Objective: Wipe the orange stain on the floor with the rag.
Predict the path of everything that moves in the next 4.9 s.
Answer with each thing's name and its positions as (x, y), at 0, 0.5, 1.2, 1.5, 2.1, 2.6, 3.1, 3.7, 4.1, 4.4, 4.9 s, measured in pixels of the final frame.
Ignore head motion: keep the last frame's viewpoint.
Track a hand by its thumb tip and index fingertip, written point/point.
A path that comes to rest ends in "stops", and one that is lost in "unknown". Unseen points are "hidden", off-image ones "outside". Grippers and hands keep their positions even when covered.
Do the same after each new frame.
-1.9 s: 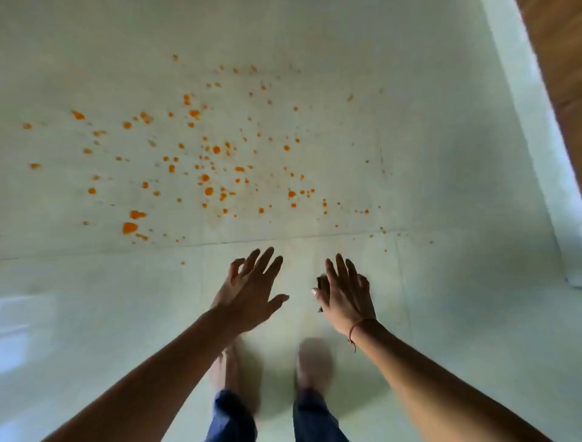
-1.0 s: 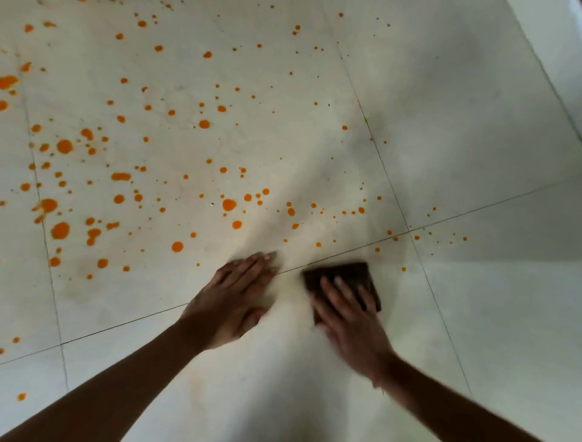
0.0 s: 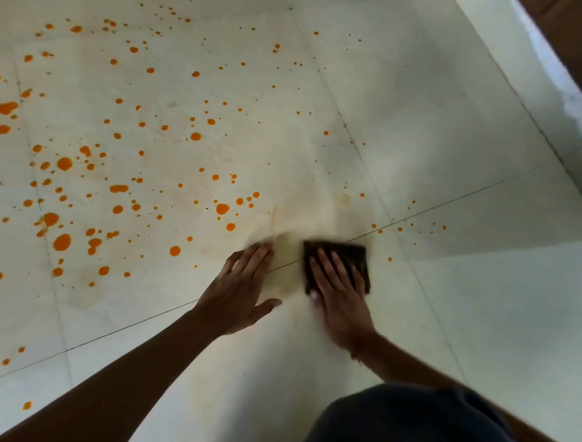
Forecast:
dark brown folded rag: (336, 268) (431, 254) (333, 249) (247, 238) (198, 237) (99, 294) (107, 370) outside outside outside outside
left hand: (282, 299)/(269, 252) (339, 299)/(343, 227) (269, 299)/(252, 246) (221, 303)/(194, 260) (134, 370)/(56, 335) (109, 392)/(8, 377) outside outside outside outside outside
right hand: (315, 292)/(315, 259) (409, 251)/(420, 234) (316, 275)/(308, 244) (233, 267)/(223, 234) (187, 270)/(170, 243) (100, 331)/(70, 308) (127, 413)/(86, 403) outside outside outside outside

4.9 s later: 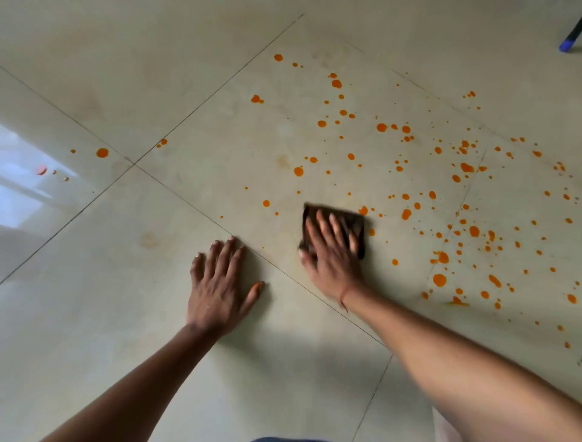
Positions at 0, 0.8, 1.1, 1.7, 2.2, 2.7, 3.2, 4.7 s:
dark brown folded rag: (333, 231) (258, 190) (239, 240) (235, 188) (237, 197) (181, 159) (131, 156) (47, 189)
left hand: (259, 282)/(238, 251) (204, 270)/(175, 238) (209, 292)/(175, 231) (196, 314)/(185, 237) (193, 273)/(168, 220) (151, 237)/(131, 194) (47, 212)/(34, 192) outside
right hand: (300, 253)/(309, 220) (237, 215)/(231, 187) (230, 277)/(211, 249) (231, 223)/(209, 197) (240, 236)/(213, 212) (180, 194)/(155, 171) (123, 193)/(105, 162) (43, 230)/(19, 204)

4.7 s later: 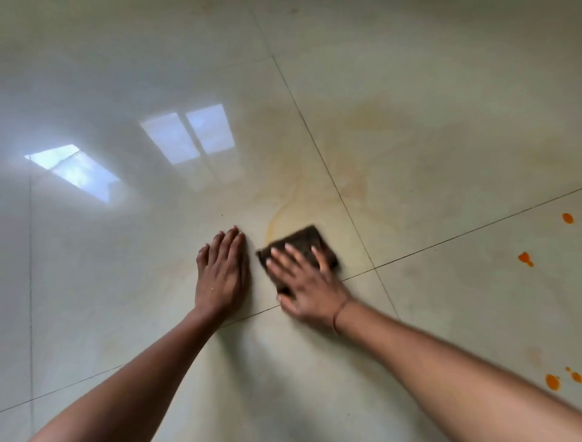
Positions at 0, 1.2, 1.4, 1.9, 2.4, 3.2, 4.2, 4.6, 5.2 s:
dark brown folded rag: (296, 258) (459, 288) (474, 351) (524, 312) (540, 276) (580, 253) outside outside (581, 356)
left hand: (243, 257)/(238, 237) (391, 258)/(389, 231) (432, 266)/(428, 233) (458, 302)/(469, 235) (457, 308)/(467, 236) (502, 323)/(499, 246) (520, 291)/(522, 220) (515, 290)/(552, 230) (535, 307)/(549, 246)
right hand: (278, 295)/(270, 258) (417, 305)/(430, 269) (434, 385)/(440, 335) (483, 326)/(493, 291) (506, 291)/(510, 257) (540, 266)/(546, 236) (580, 272)/outside outside (569, 397)/(554, 347)

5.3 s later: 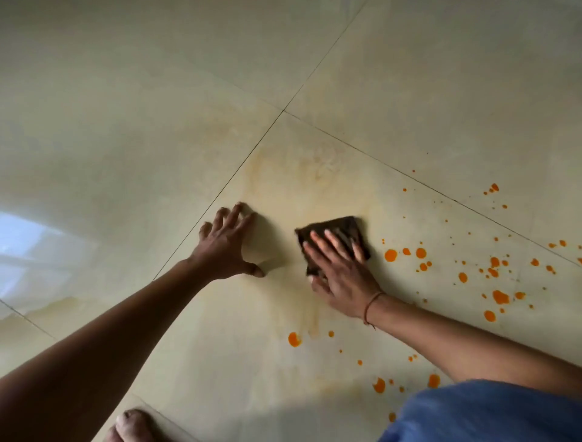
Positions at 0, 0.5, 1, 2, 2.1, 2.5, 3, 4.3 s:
dark brown folded rag: (333, 244) (307, 346) (398, 247) (409, 251) (415, 222) (432, 175) (420, 201) outside
left hand: (262, 277)/(253, 214) (269, 292)/(266, 258) (327, 284)/(326, 244) (356, 248)/(360, 212) (360, 235)/(365, 197) (363, 208)/(370, 174) (365, 209)/(369, 177) (417, 303)/(430, 289)
right hand: (310, 282)/(304, 245) (320, 404)/(290, 372) (371, 271)/(373, 240) (374, 264)/(384, 234) (382, 235)/(394, 211) (401, 179)/(411, 161) (384, 204)/(399, 187) (427, 399)/(466, 402)

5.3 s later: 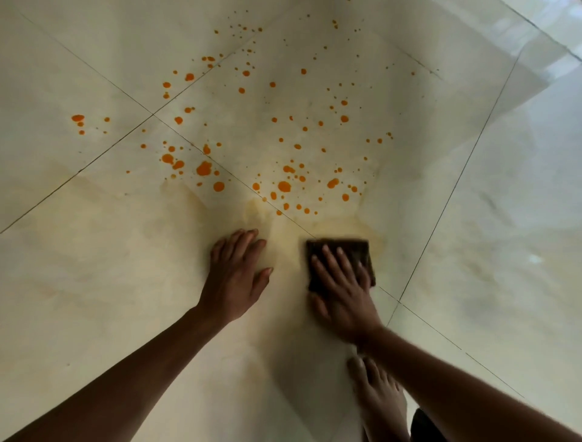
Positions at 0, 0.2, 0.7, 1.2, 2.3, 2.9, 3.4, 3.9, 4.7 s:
dark brown folded rag: (340, 265) (339, 219) (340, 246) (340, 205) (260, 198) (243, 165) (231, 207) (211, 149) (122, 132)
left hand: (268, 267)/(259, 244) (267, 266)/(259, 242) (268, 266)/(258, 242) (255, 259)/(238, 229) (225, 296)/(197, 214) (223, 295)/(194, 212) (222, 293)/(167, 231) (163, 259)/(115, 195) (53, 190)/(16, 152)
right hand: (313, 291)/(318, 254) (305, 237)/(318, 206) (316, 272)/(319, 238) (313, 221)/(319, 193) (261, 233)/(239, 206) (228, 207)/(219, 166) (245, 244)/(217, 219) (200, 190)/(188, 154) (103, 175)/(93, 135)

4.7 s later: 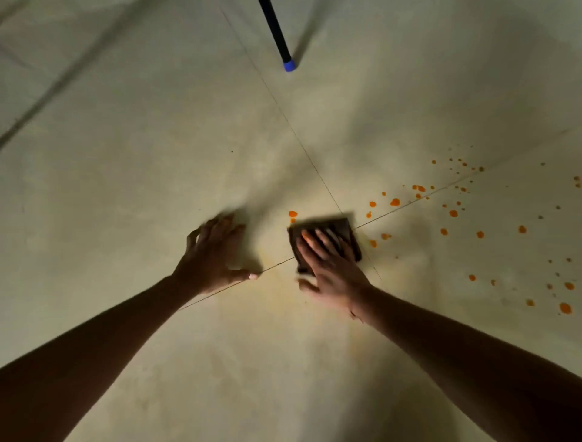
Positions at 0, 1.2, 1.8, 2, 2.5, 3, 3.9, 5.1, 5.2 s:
dark brown folded rag: (325, 244) (324, 235) (361, 253) (387, 274) (389, 208) (393, 200) (461, 249) (467, 243) (481, 237)
left hand: (256, 277)/(241, 228) (238, 254)/(240, 227) (278, 240)/(284, 223) (331, 248)/(334, 226) (332, 223)/(332, 204) (333, 222)/(333, 203) (397, 225)/(390, 194) stops
right hand: (295, 278)/(300, 237) (291, 261)/(303, 227) (324, 279)/(341, 245) (352, 297)/(366, 262) (355, 225)/(368, 197) (360, 214)/(374, 189) (426, 260)/(438, 234) (456, 272)/(450, 236) (456, 258)/(459, 223)

